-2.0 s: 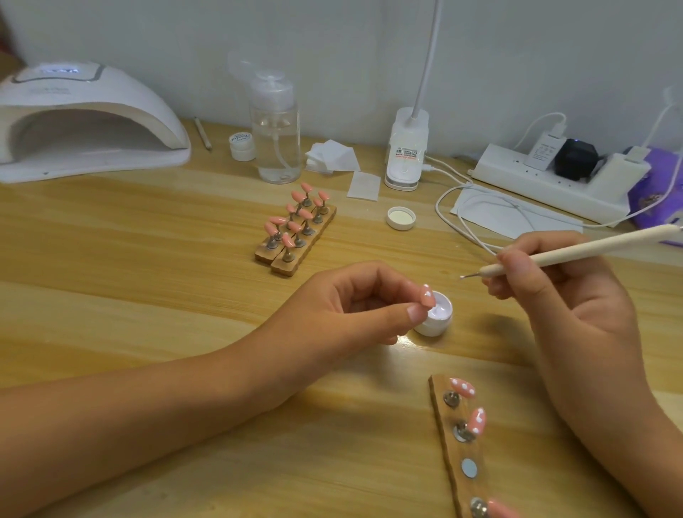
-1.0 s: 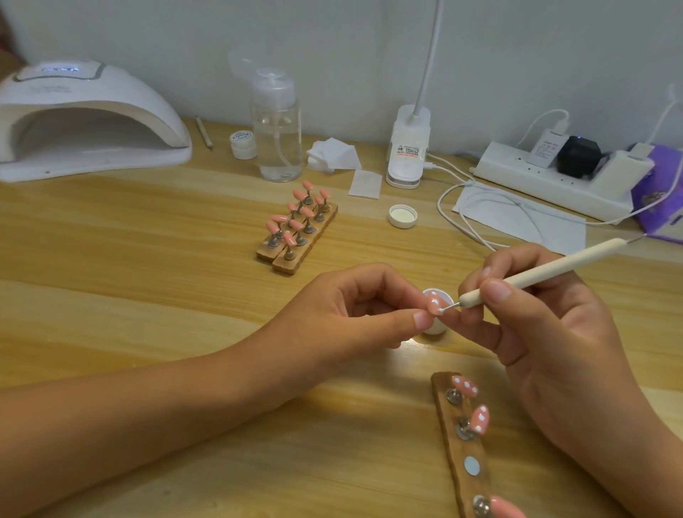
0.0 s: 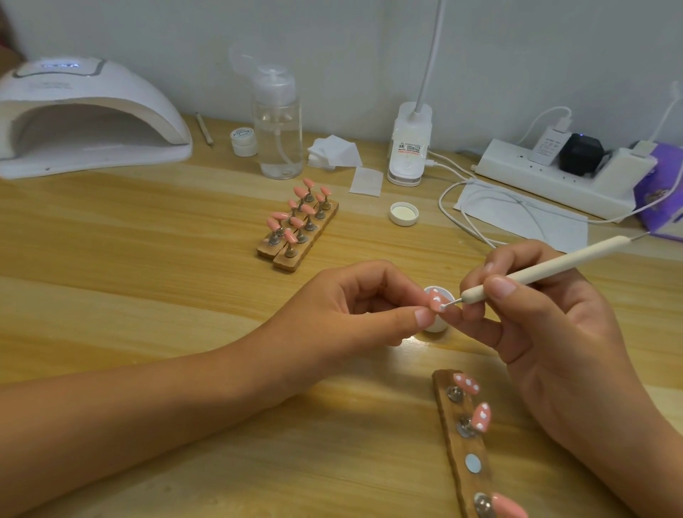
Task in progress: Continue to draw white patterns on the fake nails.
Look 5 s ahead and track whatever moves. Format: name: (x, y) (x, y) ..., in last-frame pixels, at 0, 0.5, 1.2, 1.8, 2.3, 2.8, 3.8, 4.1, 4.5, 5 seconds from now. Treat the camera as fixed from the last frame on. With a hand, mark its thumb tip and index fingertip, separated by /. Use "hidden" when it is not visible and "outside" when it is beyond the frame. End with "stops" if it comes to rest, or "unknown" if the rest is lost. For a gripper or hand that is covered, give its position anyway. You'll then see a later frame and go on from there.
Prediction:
cream dotting tool: (545, 269) (549, 275) (572, 250) (573, 249) (566, 255) (541, 258) (572, 251) (572, 257) (557, 265) (554, 266)
pink fake nail on metal stand: (437, 302) (436, 302) (479, 451) (485, 458) stops
slim pink fake nail on metal stand: (505, 505) (505, 505) (505, 505) (505, 505) (509, 507) (480, 428) (426, 284) (443, 306) (445, 314) (445, 317)
left hand: (432, 324)/(436, 314) (430, 324)/(435, 314) (468, 432)/(463, 423) (485, 445)/(460, 439) (490, 510)/(503, 496) unknown
right hand: (494, 292)/(494, 292) (502, 305)/(504, 303) (525, 251)/(537, 260) (521, 248)/(533, 256) (488, 254)/(483, 254) (476, 274)/(464, 275) (500, 266)/(495, 261) (507, 273)/(506, 270) (491, 294)/(494, 290) (499, 295)/(490, 288)

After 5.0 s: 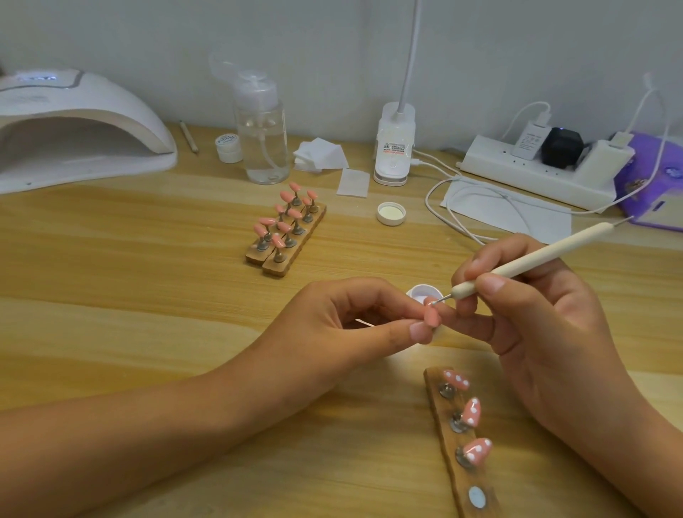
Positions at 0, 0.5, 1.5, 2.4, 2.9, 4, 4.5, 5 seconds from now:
cream dotting tool: (534, 260) (534, 259) (530, 260) (508, 261) (543, 247) (527, 259) stops
slim pink fake nail on metal stand: (431, 315) (432, 315) (433, 316) (411, 274) (426, 302) stops
left hand: (428, 331)/(440, 322) (428, 334)/(444, 324) (431, 332)/(443, 323) (411, 297)/(424, 281) (426, 321)/(431, 314) (423, 323)/(429, 315) (424, 324)/(429, 316) (430, 324)/(430, 319)
right hand: (482, 290)/(474, 284) (486, 288)/(478, 282) (477, 291)/(480, 282) (441, 288)/(442, 286) (494, 259)/(491, 259) (475, 280)/(478, 281) stops

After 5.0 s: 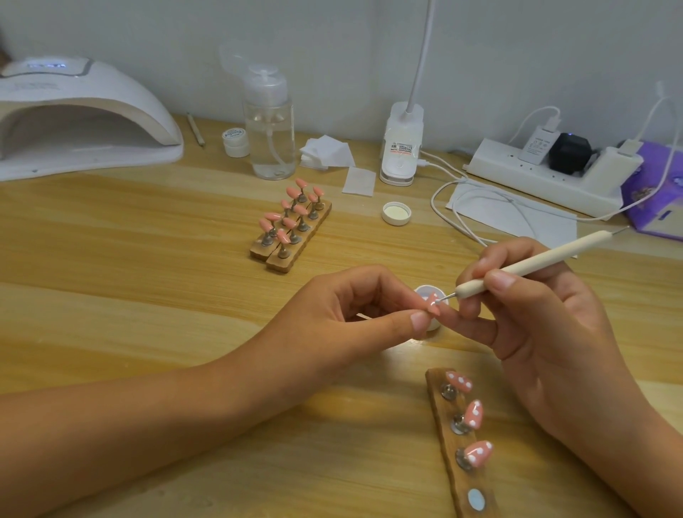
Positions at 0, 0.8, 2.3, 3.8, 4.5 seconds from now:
cream dotting tool: (534, 264) (521, 270) (534, 264) (529, 267) (554, 251)
slim pink fake nail on metal stand: (432, 305) (410, 270) (429, 301) (429, 302) (430, 307)
left hand: (435, 325)/(435, 320) (409, 289)/(424, 279) (428, 323)/(430, 318) (435, 324)/(434, 320) (445, 340)/(436, 315)
right hand: (481, 281)/(484, 285) (457, 289)/(457, 289) (481, 281)/(484, 286) (476, 290)/(478, 289) (515, 256)/(517, 265)

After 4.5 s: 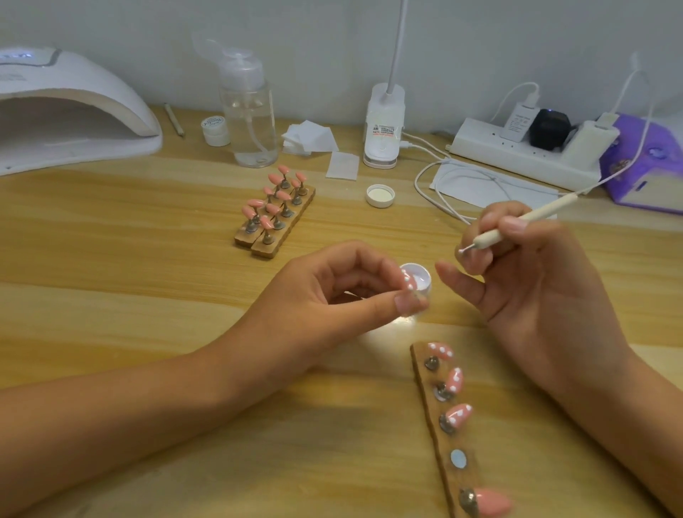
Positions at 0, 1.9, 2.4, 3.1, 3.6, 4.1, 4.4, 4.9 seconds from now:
cream dotting tool: (526, 220) hidden (520, 220) (519, 226) (517, 231) (516, 231) (529, 223) (499, 243)
slim pink fake nail on metal stand: (408, 280) (473, 454) stops
wide pink fake nail on metal stand: (490, 502) hidden (397, 256) (420, 287) (423, 293) (423, 294) (422, 292) (432, 304)

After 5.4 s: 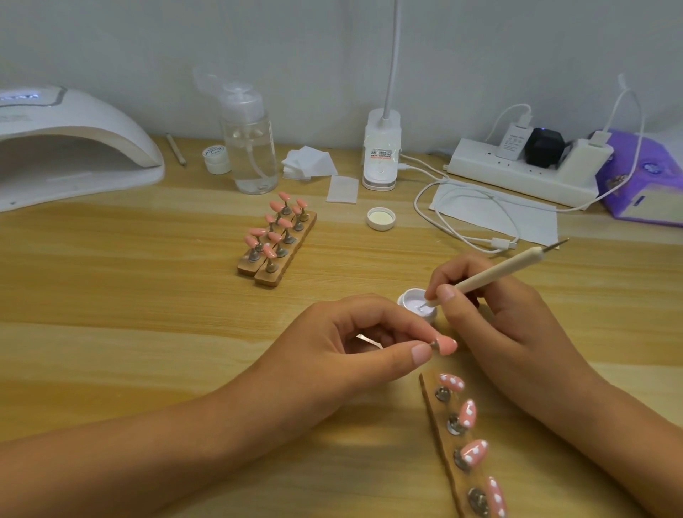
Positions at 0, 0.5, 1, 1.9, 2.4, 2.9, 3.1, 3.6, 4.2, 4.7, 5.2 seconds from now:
cream dotting tool: (491, 276) (535, 252) (525, 262) (521, 263) (520, 263) (521, 263) (521, 263) (524, 258) (489, 278) (541, 249) (520, 263)
wide pink fake nail on metal stand: (445, 345) (433, 329) (432, 329) (432, 330) (433, 331) (433, 330) (433, 330) (407, 288) (397, 279) (415, 302) (422, 309)
left hand: (433, 356)/(451, 347) (423, 347)/(437, 339) (432, 345)/(440, 334) (425, 344)/(440, 334) (425, 345)/(441, 333) (424, 343)/(441, 335) (424, 343)/(440, 334) (404, 307)/(416, 293) (393, 299)/(408, 284) (407, 322)/(423, 314) (415, 333)/(427, 325)
right hand: (441, 288)/(431, 300) (473, 271)/(476, 275) (481, 289)/(479, 290) (476, 294)/(477, 296) (467, 296)/(477, 297) (468, 294)/(477, 296) (467, 293)/(476, 295) (449, 271)/(452, 271) (435, 298)/(425, 301) (490, 257)/(490, 260) (477, 288)/(473, 284)

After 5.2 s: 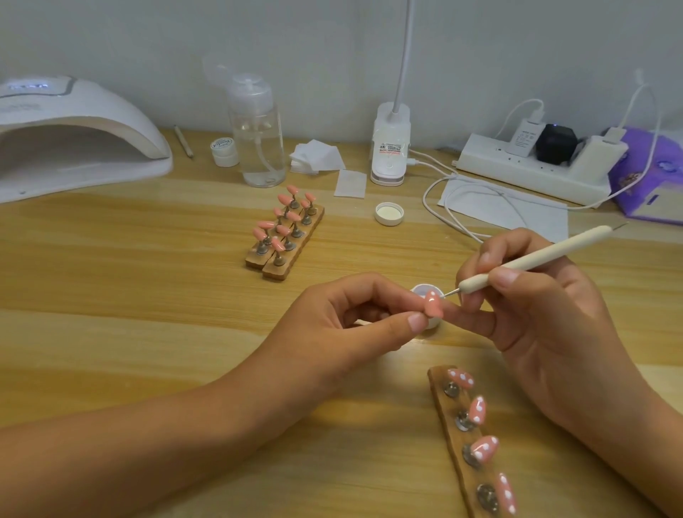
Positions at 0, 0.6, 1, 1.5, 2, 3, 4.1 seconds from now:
cream dotting tool: (536, 258) (531, 262) (531, 261) (534, 262) (533, 262) (500, 262) (537, 256)
wide pink fake nail on metal stand: (433, 304) (433, 306) (434, 307) (434, 307) (434, 307) (411, 275) (425, 294)
left hand: (426, 328)/(438, 320) (427, 330)/(439, 322) (435, 329)/(438, 324) (428, 330)/(440, 322) (428, 330)/(441, 320) (410, 294)/(422, 283) (420, 317)/(432, 307)
right hand: (491, 284)/(487, 279) (486, 285)/(484, 282) (487, 285)/(485, 283) (491, 287)/(489, 284) (487, 287)/(488, 285) (449, 277)/(444, 289) (494, 268)/(492, 273)

